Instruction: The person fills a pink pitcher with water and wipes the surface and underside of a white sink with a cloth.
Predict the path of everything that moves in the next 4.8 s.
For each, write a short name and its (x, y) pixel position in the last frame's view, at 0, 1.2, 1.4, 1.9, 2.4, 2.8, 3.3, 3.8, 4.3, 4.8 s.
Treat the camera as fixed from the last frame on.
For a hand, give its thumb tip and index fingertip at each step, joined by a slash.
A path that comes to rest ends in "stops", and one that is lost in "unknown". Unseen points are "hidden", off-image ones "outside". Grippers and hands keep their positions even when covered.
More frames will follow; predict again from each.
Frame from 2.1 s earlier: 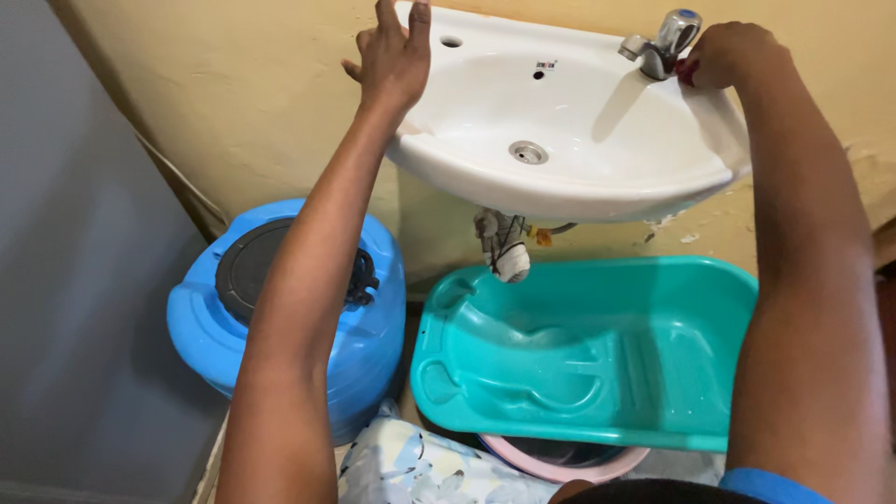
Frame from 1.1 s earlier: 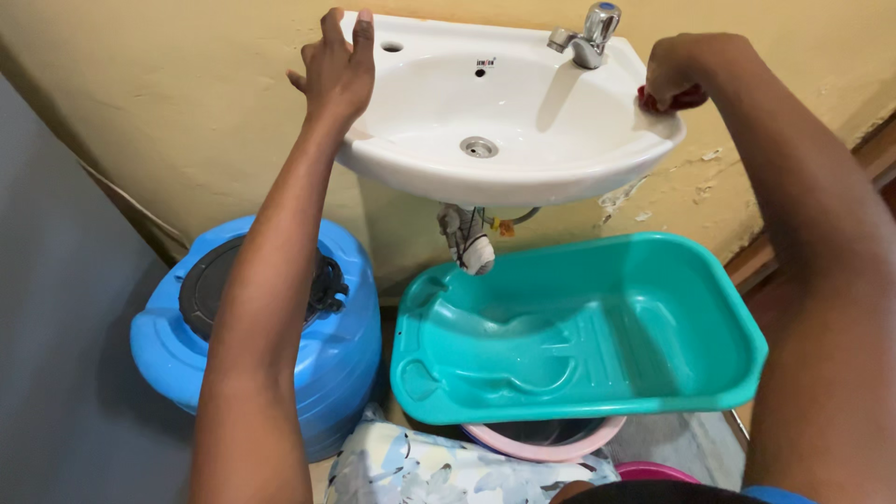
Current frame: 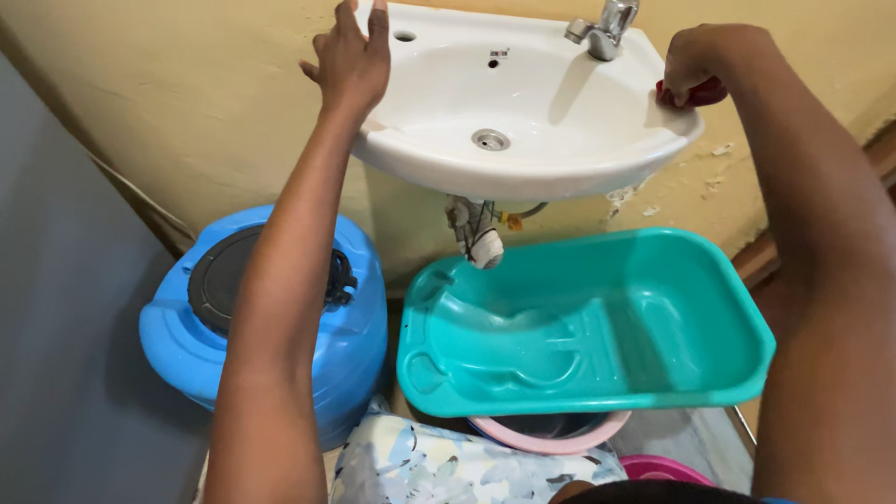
red cloth: (690, 94) (616, 73) (614, 69) (658, 69) (635, 35) (628, 55) (644, 83) (633, 54) (639, 59) (595, 111)
right hand: (684, 100)/(682, 94) (631, 87)/(615, 78) (634, 83)/(614, 76) (673, 83)/(660, 81) (638, 56)/(642, 43) (640, 72)/(635, 56) (667, 94)/(642, 86) (637, 69)/(649, 49) (650, 74)/(633, 65) (617, 113)/(596, 115)

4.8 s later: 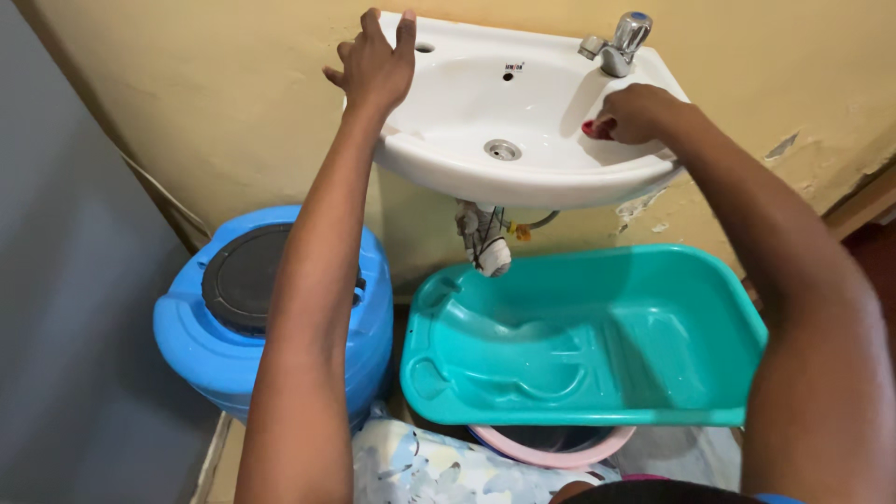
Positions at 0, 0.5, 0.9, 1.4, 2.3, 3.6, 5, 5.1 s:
red cloth: (595, 129) (646, 105) (631, 105) (653, 104) (653, 109) (688, 127) (685, 114) (675, 105)
right hand: (616, 131)/(595, 132) (667, 118)/(649, 102) (647, 123)/(625, 114) (668, 118)/(656, 111) (660, 124)/(668, 124) (685, 131)/(680, 132) (683, 121)/(681, 116) (674, 110)/(675, 105)

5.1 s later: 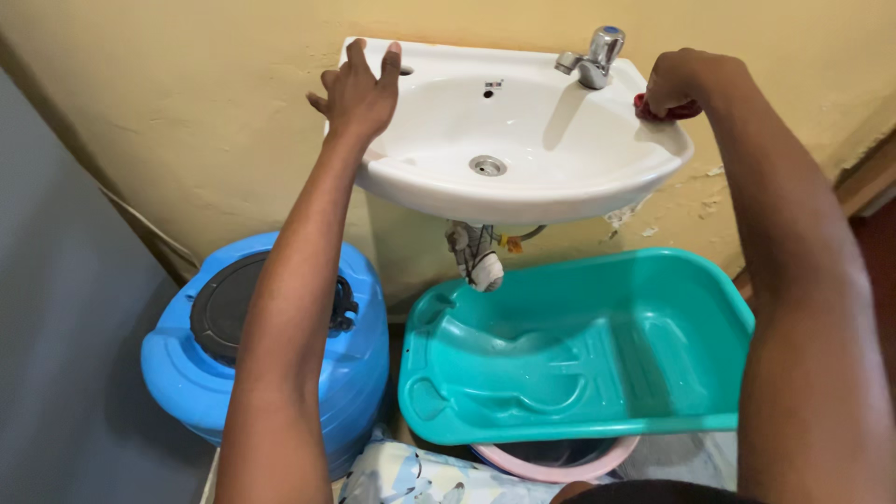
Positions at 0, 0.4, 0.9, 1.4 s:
red cloth: (664, 109) (628, 85) (682, 125) (624, 84)
right hand: (663, 114)/(664, 109) (635, 105)/(640, 90) (676, 132)/(683, 134) (628, 93)/(634, 91)

